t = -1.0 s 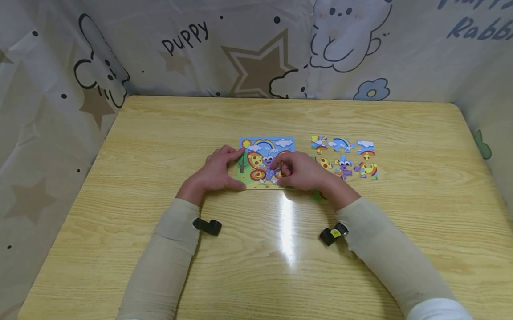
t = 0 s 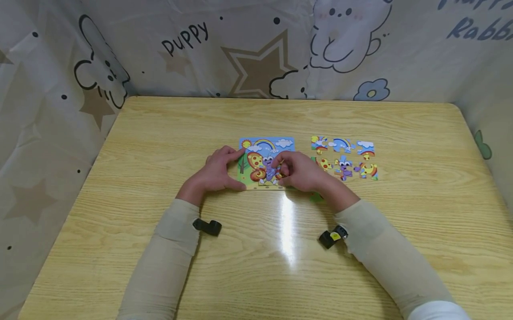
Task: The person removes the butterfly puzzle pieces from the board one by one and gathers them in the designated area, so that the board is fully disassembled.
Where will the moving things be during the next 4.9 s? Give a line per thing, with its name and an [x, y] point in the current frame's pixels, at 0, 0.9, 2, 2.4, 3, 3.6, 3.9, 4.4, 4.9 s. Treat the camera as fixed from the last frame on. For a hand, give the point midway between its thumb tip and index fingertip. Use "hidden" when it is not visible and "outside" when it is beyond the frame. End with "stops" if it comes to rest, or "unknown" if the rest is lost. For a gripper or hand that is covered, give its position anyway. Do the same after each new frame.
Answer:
puzzle piece with purple butterfly lower body: [267, 177] [265, 178] [274, 179] [288, 183] [307, 186] [328, 188] [337, 190] [346, 194] [346, 196]
right hand: [275, 175] [270, 181] [278, 180] [292, 184] [312, 187] [332, 190] [341, 192] [349, 196] [350, 198]

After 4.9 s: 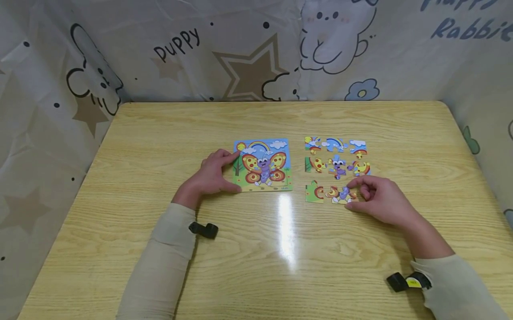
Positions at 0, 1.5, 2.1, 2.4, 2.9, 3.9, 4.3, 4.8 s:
corner puzzle piece with orange wing and grass: [279, 180] [279, 180] [279, 178] [278, 176] [278, 177] [305, 182] [318, 183] [336, 187]
right hand: [343, 196] [285, 177] [278, 175] [277, 176] [280, 178] [307, 185] [320, 186] [337, 188]

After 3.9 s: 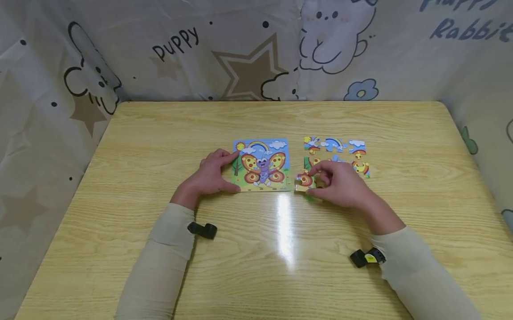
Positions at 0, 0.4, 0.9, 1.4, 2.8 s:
corner puzzle piece with orange wing and grass: [304, 182] [317, 183] [335, 187] [351, 191] hidden
right hand: [306, 185] [319, 186] [336, 188] [352, 192] unknown

